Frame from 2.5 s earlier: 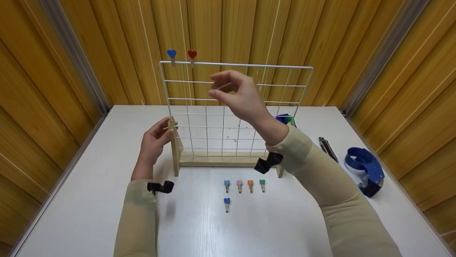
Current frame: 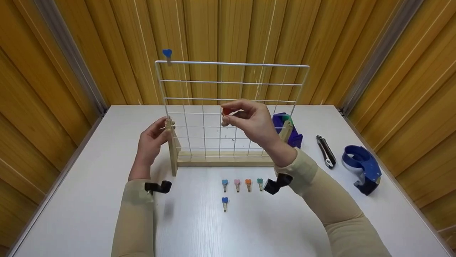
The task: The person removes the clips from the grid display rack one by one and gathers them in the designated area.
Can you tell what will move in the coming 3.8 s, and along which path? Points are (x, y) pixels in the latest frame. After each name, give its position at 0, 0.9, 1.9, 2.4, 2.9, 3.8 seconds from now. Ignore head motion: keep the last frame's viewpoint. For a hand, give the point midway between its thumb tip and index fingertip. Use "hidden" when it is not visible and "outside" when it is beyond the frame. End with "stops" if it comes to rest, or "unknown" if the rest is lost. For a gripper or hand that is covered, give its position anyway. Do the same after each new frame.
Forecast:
red heart clip: (226, 114) (243, 177) (239, 202) stops
right hand: (227, 116) (244, 177) (241, 203) (244, 195) (244, 165) (206, 89)

